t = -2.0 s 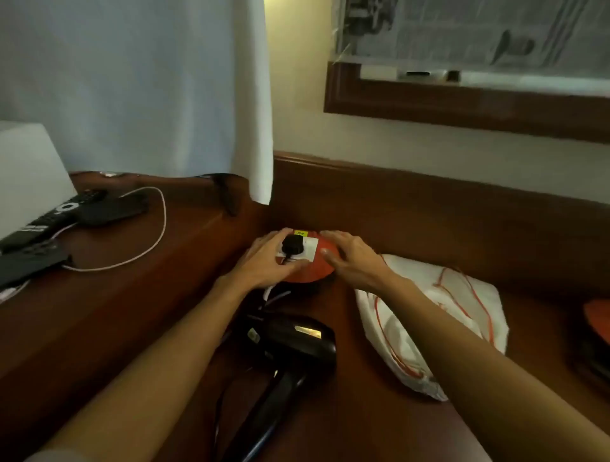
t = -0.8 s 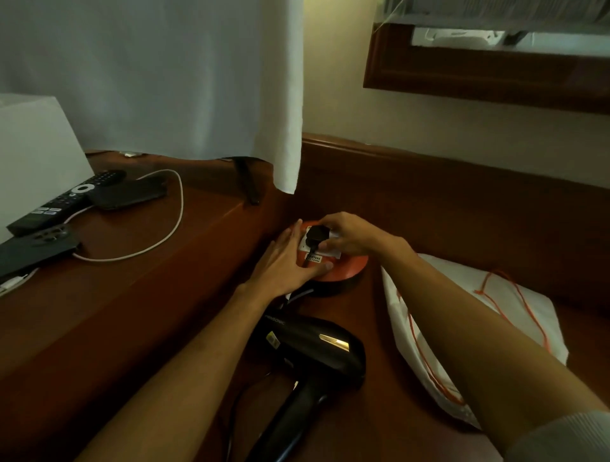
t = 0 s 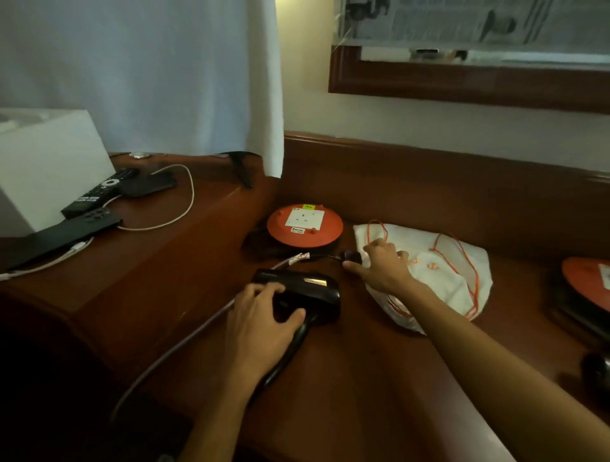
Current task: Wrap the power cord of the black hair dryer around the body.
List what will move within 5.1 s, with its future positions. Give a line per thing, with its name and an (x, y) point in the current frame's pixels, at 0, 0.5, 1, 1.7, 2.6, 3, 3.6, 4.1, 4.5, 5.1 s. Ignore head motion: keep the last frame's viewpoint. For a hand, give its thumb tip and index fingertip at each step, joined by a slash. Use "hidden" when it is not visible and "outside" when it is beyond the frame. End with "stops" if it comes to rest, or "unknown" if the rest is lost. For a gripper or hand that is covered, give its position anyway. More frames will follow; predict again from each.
black hair dryer: (299, 297) (330, 278) (453, 219) (410, 248) (401, 258) (411, 300) (365, 342) (365, 354) (361, 356) (353, 327)
black power cord with plug: (351, 257) (243, 339) (243, 339) (243, 339) (337, 394) (347, 357) (478, 380) (433, 331) (425, 323) (364, 410)
left hand: (304, 307)/(287, 285) (338, 329)/(331, 304) (438, 270)/(456, 262) (459, 309)/(455, 306) (425, 339)/(436, 328) (434, 312)/(425, 292) (446, 356)/(432, 324) (436, 358)/(424, 334) (422, 330)/(407, 334) (383, 290)/(384, 257)
right hand: (345, 261)/(364, 256) (411, 337)/(410, 318) (451, 324)/(430, 314) (450, 295)/(442, 283) (450, 301)/(454, 280) (445, 342)/(442, 315) (446, 344)/(431, 327) (454, 339)/(455, 360) (450, 324)/(455, 342) (385, 409)/(385, 416)

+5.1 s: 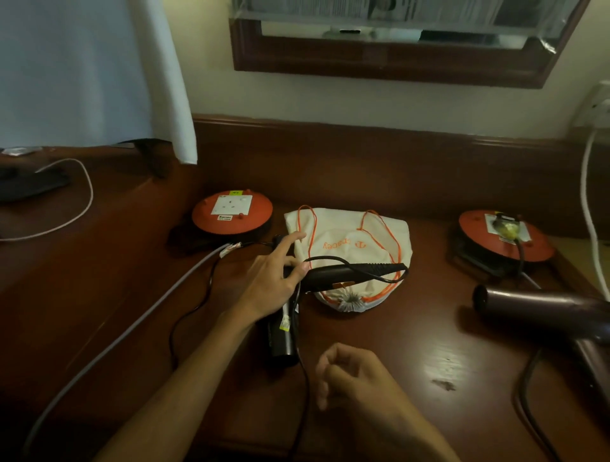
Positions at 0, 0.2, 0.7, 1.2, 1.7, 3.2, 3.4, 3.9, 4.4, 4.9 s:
black hair dryer: (289, 303) (289, 301) (278, 300) (287, 344) (293, 348) (283, 333) (286, 331) (296, 326) (277, 326) (284, 346)
black power cord with plug: (305, 376) (309, 376) (365, 346) (353, 286) (350, 299) (320, 359) (319, 357) (316, 359) (328, 326) (325, 297)
left hand: (308, 262)/(307, 232) (305, 261)/(312, 252) (283, 264)/(294, 260) (313, 305)/(319, 305) (322, 301)/(328, 300) (308, 314)/(317, 288) (304, 304)/(313, 283) (309, 290)/(316, 278) (288, 290)/(299, 279) (323, 320)/(319, 300)
right hand: (315, 369)/(315, 375) (290, 385)/(302, 375) (377, 364)/(365, 368) (354, 280)/(362, 290) (362, 300)/(350, 306) (323, 361)/(326, 380) (322, 361)/(322, 377) (320, 371)/(312, 371) (336, 327)/(336, 330) (320, 286)/(338, 295)

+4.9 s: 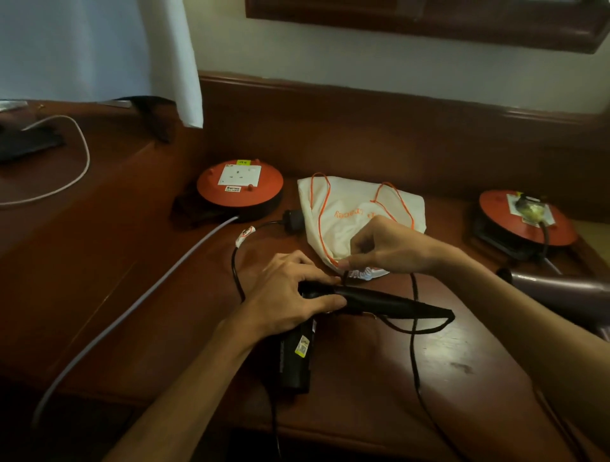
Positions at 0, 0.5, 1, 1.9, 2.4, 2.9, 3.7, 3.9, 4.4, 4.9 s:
black hair dryer: (301, 326) (303, 329) (306, 328) (303, 320) (310, 330) (313, 331) (313, 325) (311, 324) (284, 320) (288, 334)
black power cord with plug: (345, 276) (412, 348) (356, 329) (379, 306) (347, 283) (383, 286) (407, 319) (374, 339) (349, 318) (330, 298)
left hand: (344, 301)/(337, 280) (351, 292)/(355, 276) (358, 290)/(349, 285) (340, 290)/(335, 273) (357, 303)/(351, 256) (360, 292)/(357, 274) (359, 290)/(346, 277) (354, 288)/(343, 272) (318, 297)/(321, 279) (340, 302)/(338, 270)
right hand: (340, 265)/(359, 274) (371, 300)/(369, 316) (388, 370)/(351, 307) (357, 289)/(359, 284) (339, 271)/(357, 277) (390, 285)/(411, 288) (413, 324)/(414, 328) (388, 355)/(397, 365) (353, 319)/(358, 325) (326, 283)/(341, 298)

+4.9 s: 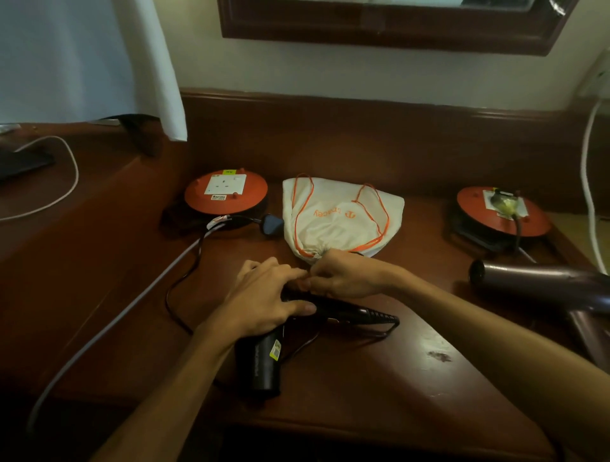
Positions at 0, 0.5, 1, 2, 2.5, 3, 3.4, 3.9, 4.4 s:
black hair dryer: (270, 331) (270, 330) (276, 332) (265, 294) (276, 309) (274, 320) (278, 346) (280, 345) (283, 353)
black power cord with plug: (310, 295) (341, 275) (336, 301) (372, 270) (328, 331) (335, 308) (328, 300) (331, 303) (323, 261)
left hand: (318, 298)/(317, 268) (305, 287)/(310, 270) (311, 287)/(313, 274) (312, 283)/(311, 241) (301, 303)/(301, 266) (306, 288)/(302, 270) (328, 321)/(323, 285) (337, 306)/(336, 292) (326, 309)/(323, 284)
right hand: (305, 281)/(320, 295) (347, 274)/(343, 277) (354, 306)/(344, 313) (384, 274)/(383, 279) (341, 342)/(325, 328) (349, 315)/(337, 315) (331, 293)/(341, 301) (338, 302)/(336, 308) (332, 308)/(322, 286)

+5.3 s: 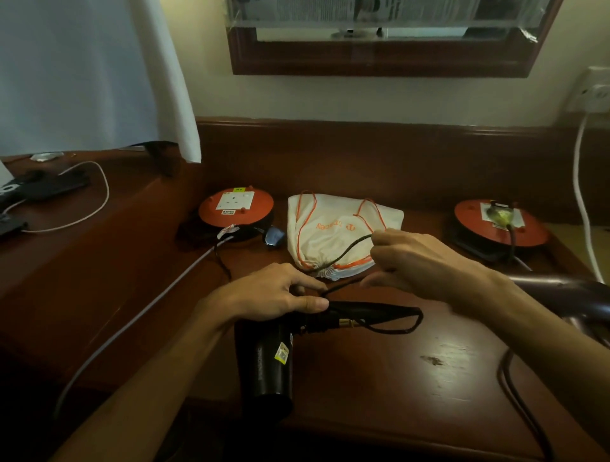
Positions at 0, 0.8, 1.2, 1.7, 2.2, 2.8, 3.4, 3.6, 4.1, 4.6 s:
black hair dryer: (272, 331) (258, 337) (250, 329) (248, 348) (250, 350) (227, 332) (205, 330) (205, 338) (222, 351) (227, 329)
black power cord with plug: (353, 279) (317, 346) (314, 320) (304, 295) (309, 302) (293, 343) (311, 258) (263, 290) (266, 295) (305, 260)
left hand: (329, 301)/(330, 286) (310, 299)/(303, 291) (285, 296)/(289, 286) (303, 328)/(294, 289) (303, 312)/(306, 295) (278, 297)/(270, 290) (240, 300)/(242, 280) (244, 314)/(244, 285) (276, 316)/(266, 302) (266, 283)/(258, 269)
right hand: (359, 283)/(377, 269) (326, 364)/(307, 348) (322, 325)/(314, 319) (303, 301)/(310, 299) (317, 298)/(324, 304) (304, 348)/(303, 360) (283, 300)/(287, 302) (262, 289)/(277, 286) (272, 290)/(281, 299) (320, 257)/(312, 260)

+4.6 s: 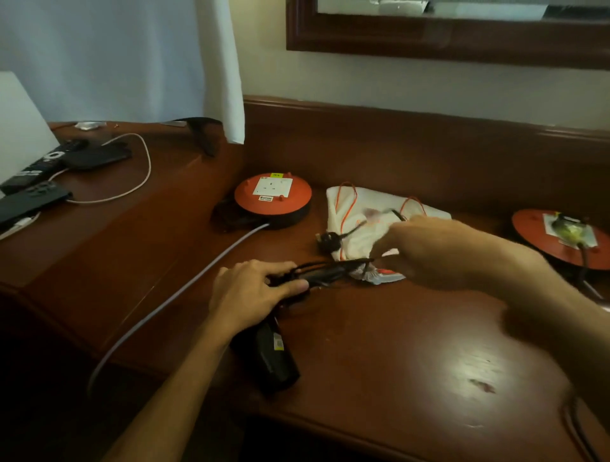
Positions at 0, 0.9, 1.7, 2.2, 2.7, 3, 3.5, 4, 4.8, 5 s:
black hair dryer: (265, 324) (268, 346) (284, 350) (270, 345) (265, 328) (258, 329) (270, 358) (286, 356) (279, 335) (274, 337)
black power cord with plug: (357, 262) (328, 306) (352, 275) (339, 318) (322, 303) (322, 302) (319, 311) (333, 304) (329, 294) (330, 309)
left hand: (310, 281)/(300, 264) (326, 321)/(319, 296) (336, 296)/(339, 288) (330, 295)/(323, 292) (317, 277)/(302, 287) (302, 280)/(301, 282) (339, 344)/(324, 301) (357, 326)/(349, 288) (341, 306)/(326, 276) (329, 318)/(325, 284)
right hand: (375, 261)/(365, 262) (327, 299)/(346, 300) (358, 307)/(350, 299) (346, 345)/(316, 308) (361, 329)/(337, 304) (339, 306)/(325, 300) (331, 296)/(344, 300) (344, 300)/(345, 309) (363, 310)/(333, 290) (365, 329)/(329, 306)

